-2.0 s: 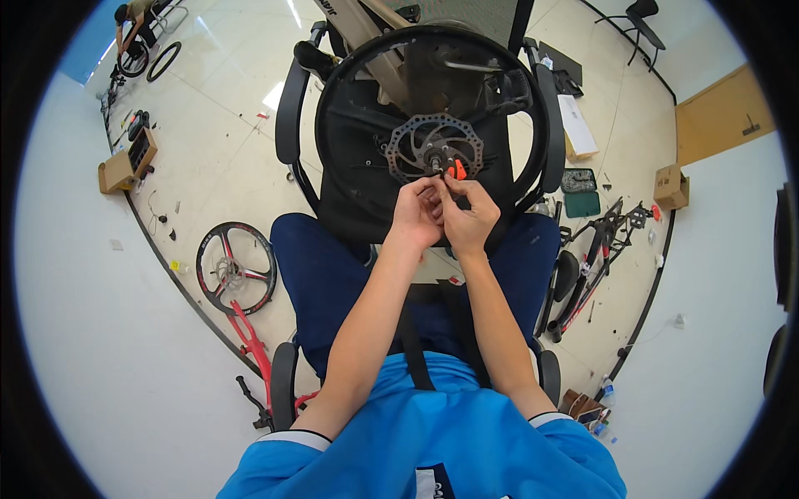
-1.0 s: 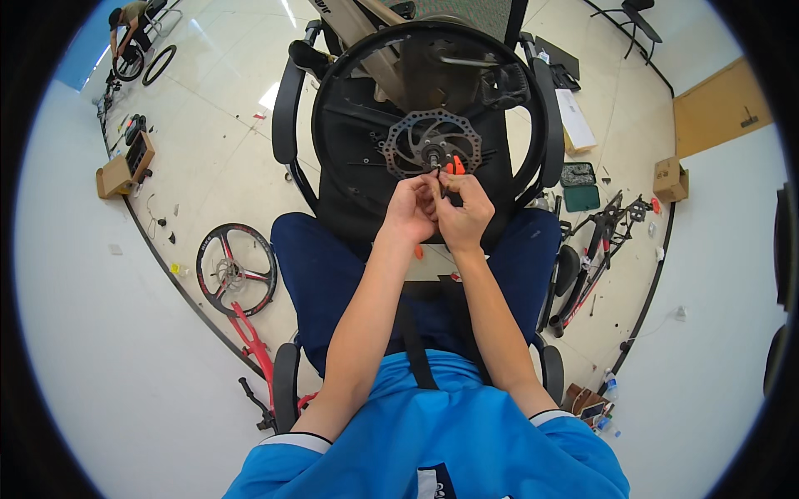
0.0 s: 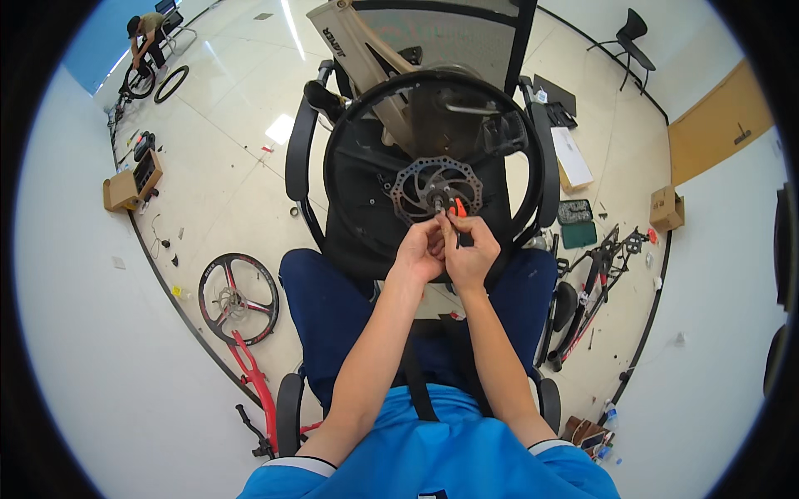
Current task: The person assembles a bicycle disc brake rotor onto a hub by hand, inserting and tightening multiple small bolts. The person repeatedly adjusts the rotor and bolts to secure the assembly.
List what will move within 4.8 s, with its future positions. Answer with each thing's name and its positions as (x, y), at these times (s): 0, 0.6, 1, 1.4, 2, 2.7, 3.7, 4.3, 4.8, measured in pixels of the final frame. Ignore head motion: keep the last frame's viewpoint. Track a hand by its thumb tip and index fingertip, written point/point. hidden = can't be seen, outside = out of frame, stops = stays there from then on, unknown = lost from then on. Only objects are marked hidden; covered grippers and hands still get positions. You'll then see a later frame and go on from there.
black hex key: (453, 232) (504, 291) (490, 287) (484, 286) (473, 262) (479, 253) (454, 235) (439, 244) (431, 234)
small rotor bolt: hidden hidden hidden (480, 254) (434, 211) (434, 208) (431, 209) (432, 210) hidden
left hand: (438, 208)/(446, 213) (473, 236)/(469, 228) (459, 230)/(457, 223) (487, 254)/(483, 248) (432, 210)/(434, 210) (428, 209)/(426, 209) (425, 205)/(429, 208) stops
right hand: (443, 216)/(453, 218) (499, 276)/(500, 282) (486, 277)/(489, 282) (487, 278)/(488, 279) (457, 264)/(457, 267) (462, 255)/(461, 256) (439, 224)/(442, 215) (433, 231)/(432, 219) (436, 229)/(433, 215)

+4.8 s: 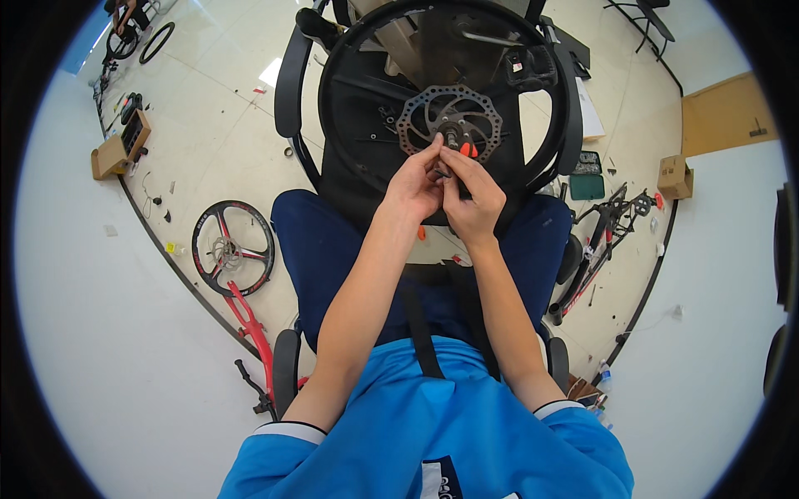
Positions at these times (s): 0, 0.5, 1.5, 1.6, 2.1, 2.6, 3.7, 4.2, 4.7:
left hand: (435, 135)/(447, 146) (435, 143)/(441, 150) (430, 140)/(438, 153) (430, 142)/(438, 151) (432, 143)/(440, 149) (429, 146)/(436, 148) (425, 158)/(436, 169) (453, 204)/(453, 194) (435, 162)/(438, 151)
right hand: (448, 168)/(446, 152) (443, 168)/(444, 160) (443, 176)/(438, 156) (439, 170)/(438, 162) (443, 172)/(437, 152) (436, 172)/(435, 156) (445, 175)/(449, 173) (434, 207)/(436, 203) (449, 176)/(453, 169)

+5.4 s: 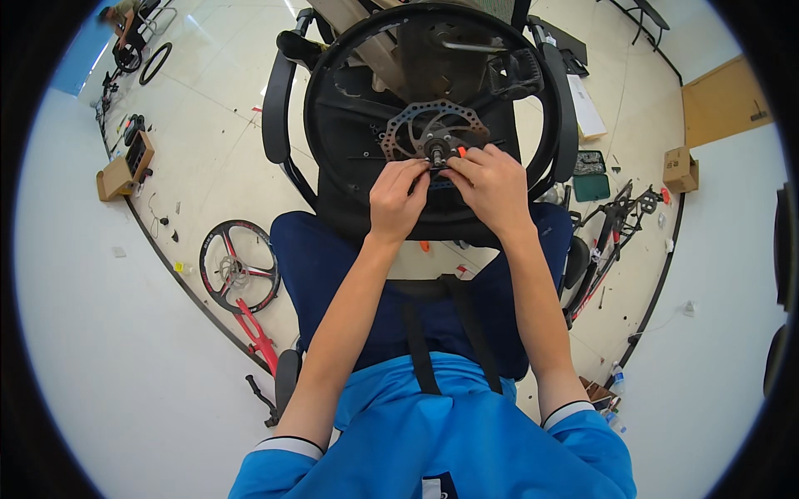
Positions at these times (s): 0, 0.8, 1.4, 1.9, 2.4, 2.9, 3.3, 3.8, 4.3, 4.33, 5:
black hex key: (442, 167) (442, 178) (504, 254) (498, 245) (456, 199) (455, 194) (469, 172) (447, 140) (457, 134) (478, 139) (438, 163)
small rotor bolt: hidden hidden hidden (471, 177) (425, 172) (426, 147) stops
left hand: (424, 170)/(425, 161) (422, 171)/(423, 160) (470, 172)/(456, 171) (482, 179)/(477, 183) (426, 179)/(422, 171) (420, 153)/(420, 145) (420, 152)/(418, 145) (418, 154)/(420, 142) stops
right hand: (449, 173)/(454, 162) (444, 183)/(449, 180) (502, 256)/(498, 259) (496, 252)/(493, 254) (458, 210)/(459, 212) (456, 203)/(457, 204) (455, 174)/(463, 171) (453, 153)/(455, 141) (458, 139)/(454, 135) (456, 142)/(453, 138) (436, 165)/(431, 154)

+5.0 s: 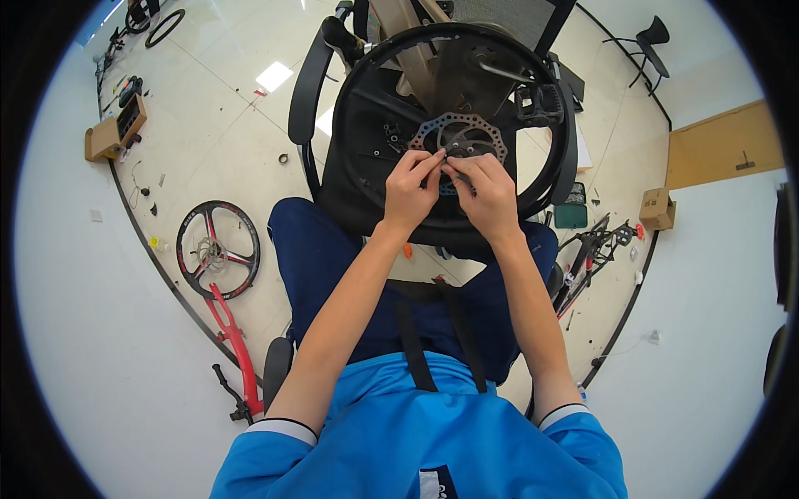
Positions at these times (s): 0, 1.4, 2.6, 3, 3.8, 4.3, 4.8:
black hex key: (457, 171) (451, 178) (454, 177) (452, 179) (461, 181) (443, 153) (421, 141)
right hand: (453, 173)/(453, 162) (447, 176)/(449, 166) (446, 171)/(449, 158) (443, 176)/(445, 163) (454, 175)/(452, 161) (461, 153)/(464, 150) (445, 144)/(450, 146)

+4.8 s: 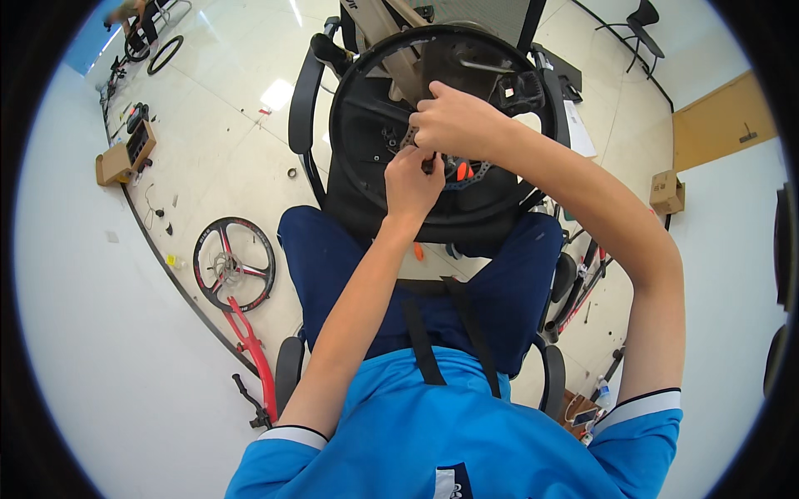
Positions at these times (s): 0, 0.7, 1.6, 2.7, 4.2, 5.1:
black bicycle wheel with brake rotor: (444, 141) (438, 135) (436, 137) (438, 163) (415, 174) (437, 166)
black hex key: (416, 141) (447, 151) (434, 154) (430, 196) hidden hidden
left hand: (438, 155)/(431, 160) (433, 165)/(429, 165) (425, 162)/(419, 157) (421, 203)/(419, 197) (398, 187)/(396, 180) (397, 198)/(397, 186)
right hand: (439, 141)/(443, 143) (456, 157)/(463, 148) (436, 155)/(445, 144) (440, 199)/(448, 193) (472, 236)/(476, 255) (464, 238)/(467, 253)

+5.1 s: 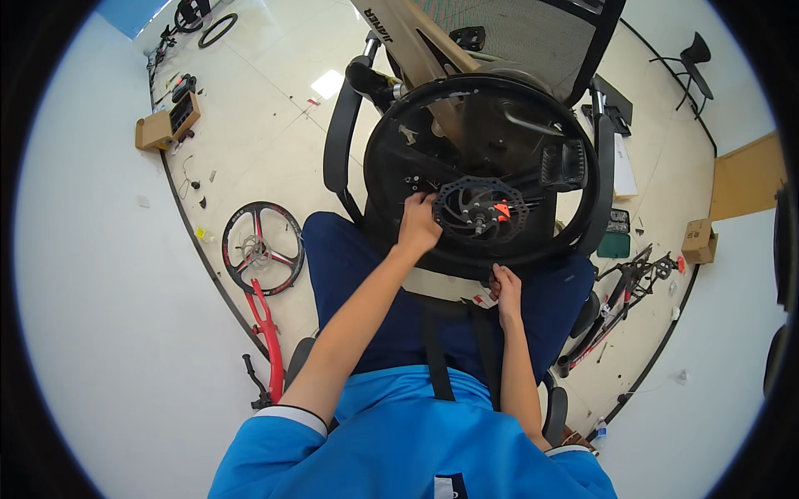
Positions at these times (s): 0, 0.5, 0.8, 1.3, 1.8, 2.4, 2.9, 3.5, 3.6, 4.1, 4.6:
black hex key: hidden (507, 232) (500, 223) (500, 217) (504, 215) (519, 209) (532, 188) (489, 168) (489, 176) (487, 220) (481, 209)
left hand: (432, 214)/(434, 201) (484, 232)/(485, 213) (483, 222)/(487, 213) (484, 221)/(486, 214) (489, 222)/(490, 215) (491, 218)/(488, 214) (493, 216)/(486, 216) (490, 222)/(485, 208) (490, 217)/(486, 203) (481, 222)/(481, 216) (473, 211)/(471, 203)
right hand: (493, 264)/(493, 280) (511, 240)/(510, 237) (508, 229)/(511, 223) (509, 227)/(512, 219) (513, 220)/(514, 212) (517, 217)/(532, 203) (514, 172)/(517, 187) (481, 165)/(486, 181) (474, 160)/(483, 174) (540, 202)/(532, 232) (534, 197)/(525, 228)

